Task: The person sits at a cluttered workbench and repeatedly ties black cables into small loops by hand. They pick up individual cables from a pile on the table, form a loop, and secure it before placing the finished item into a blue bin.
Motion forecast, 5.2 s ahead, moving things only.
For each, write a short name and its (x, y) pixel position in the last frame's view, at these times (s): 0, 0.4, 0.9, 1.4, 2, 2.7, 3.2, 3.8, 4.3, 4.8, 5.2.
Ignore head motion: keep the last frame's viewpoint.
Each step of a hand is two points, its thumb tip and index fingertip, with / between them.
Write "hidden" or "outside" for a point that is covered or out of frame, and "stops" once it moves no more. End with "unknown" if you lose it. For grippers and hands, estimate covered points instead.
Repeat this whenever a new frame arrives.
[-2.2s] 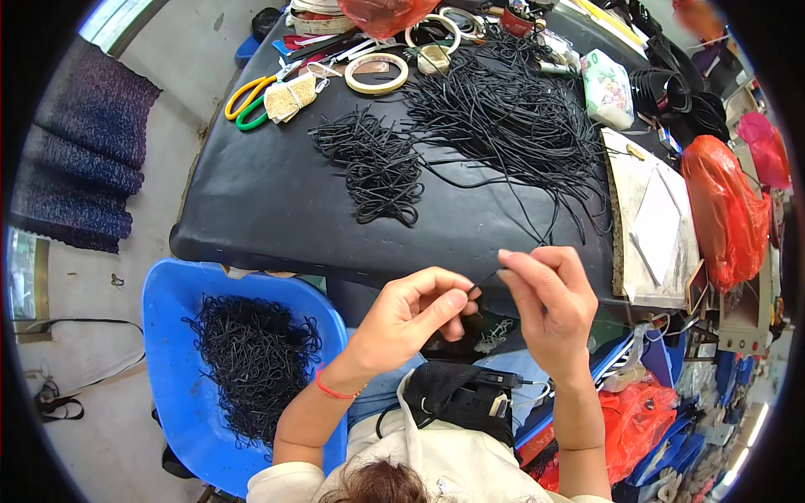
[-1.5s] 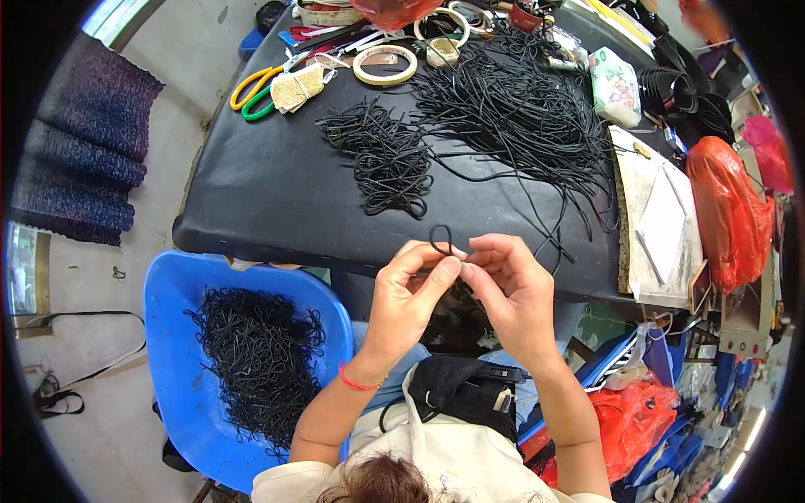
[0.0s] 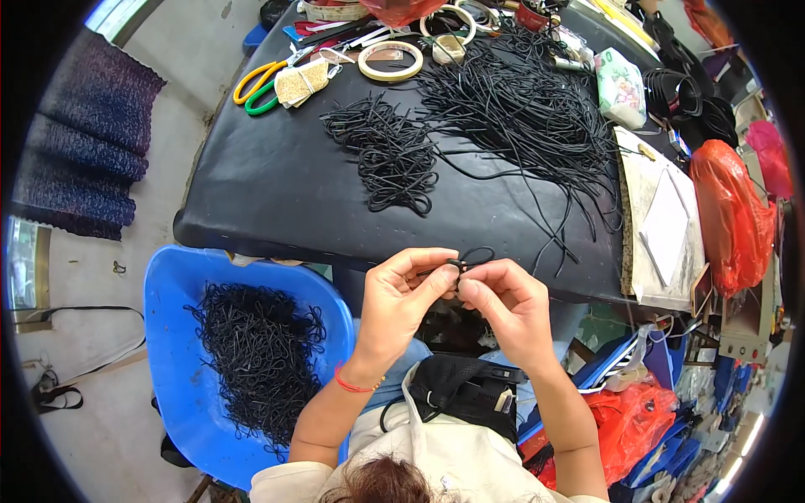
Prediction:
black cord: (462, 264) (462, 276) (480, 298) (475, 303) (475, 304) (479, 302) (486, 281) (475, 277) (482, 282) (474, 281) (432, 240)
left hand: (449, 270)/(453, 254) (459, 287)/(462, 274) (470, 312)/(471, 298) (472, 316)/(467, 303) (476, 318)/(476, 302) (478, 314)/(480, 310) (481, 295)/(487, 287) (470, 282)/(469, 283) (479, 290)/(484, 275) (459, 284)/(467, 270) (428, 232)/(429, 223)
right hand: (469, 285)/(465, 278) (467, 271)/(480, 256) (484, 258)/(482, 266) (475, 276)/(477, 290) (484, 273)/(482, 294) (488, 274)/(486, 294) (508, 246)/(500, 268) (483, 291)/(478, 283) (494, 264)/(492, 268) (531, 249)/(480, 267) (515, 217)/(509, 213)

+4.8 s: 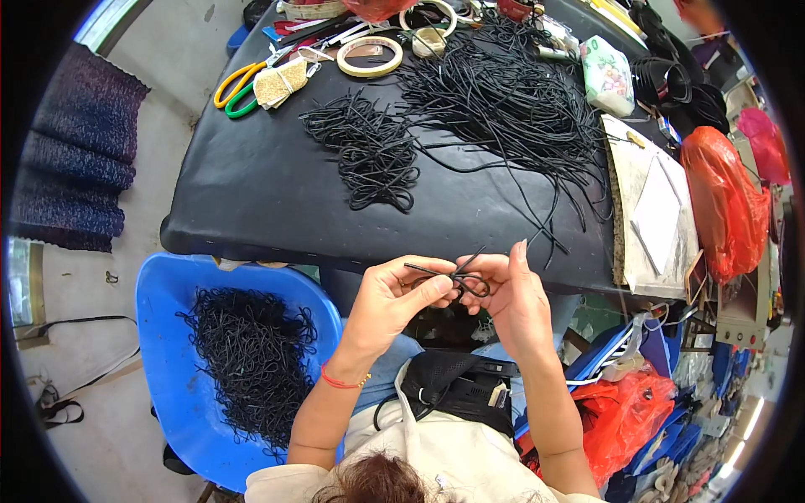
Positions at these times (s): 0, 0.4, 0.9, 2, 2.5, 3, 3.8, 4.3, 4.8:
black cord: (459, 277) (414, 236) hidden hidden hidden hidden hidden hidden hidden
black cord: (527, 202) (522, 197) (520, 200) (458, 235) (416, 235) (452, 261) (448, 268) (449, 266) (451, 289)
left hand: (443, 280)/(452, 266) (409, 229)/(410, 219) (463, 212)/(471, 170) (456, 252)/(460, 238) (417, 234)/(431, 228) (444, 267)/(453, 267) (439, 274)/(445, 258) (444, 278)/(439, 260) (454, 310)/(442, 261)
right hand: (517, 242)/(464, 262) (498, 210)/(493, 205) (529, 210)/(533, 190) (484, 249)/(481, 230) (479, 274)/(476, 255) (479, 273)/(478, 255) (463, 308)/(448, 292) (449, 281)/(461, 276) (465, 260)/(460, 263)

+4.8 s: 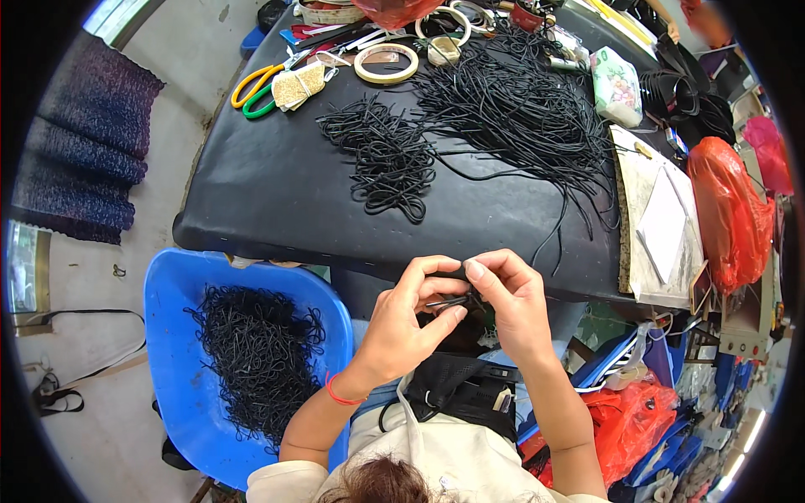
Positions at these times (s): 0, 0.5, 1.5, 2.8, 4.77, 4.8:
black cord: (462, 292) (468, 296) (491, 294) (460, 265) hidden hidden
black cord: (478, 179) (478, 179) (478, 179) (478, 179) (446, 242) (448, 243)
left hand: (464, 313)/(453, 265) (463, 311)/(462, 297) (481, 301)/(486, 289) (445, 262)/(452, 253) (431, 237)/(445, 227) (430, 238)/(444, 228)
right hand: (476, 265)/(470, 267) (474, 275)/(472, 286) (503, 250)/(493, 270) (498, 263)/(473, 265) (467, 266)/(459, 244) (466, 267)/(458, 246)

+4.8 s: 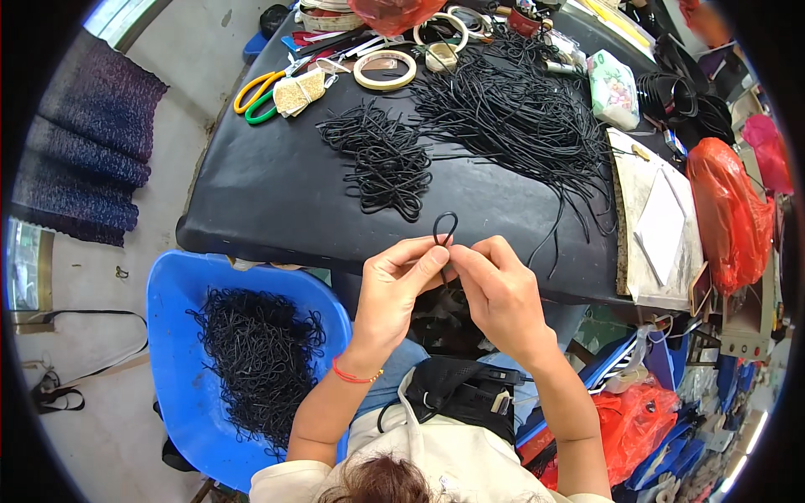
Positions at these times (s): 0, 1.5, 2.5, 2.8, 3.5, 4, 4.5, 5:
black cord: (445, 245) (455, 265) (471, 290) (473, 292) (484, 294) (468, 274) (464, 274) (455, 271)
left hand: (428, 240)/(442, 230) (444, 268)/(442, 255) (468, 299)/(467, 296) (465, 304)/(467, 292) (469, 309)/(476, 296) (460, 285)/(465, 283) (459, 281)/(461, 287) (455, 273)/(471, 277)
right hand: (463, 269)/(455, 248) (465, 276)/(465, 275) (480, 251)/(478, 258) (488, 248)/(485, 258) (493, 249)/(482, 274) (478, 283)/(473, 279) (475, 291)/(467, 281) (493, 275)/(488, 259)

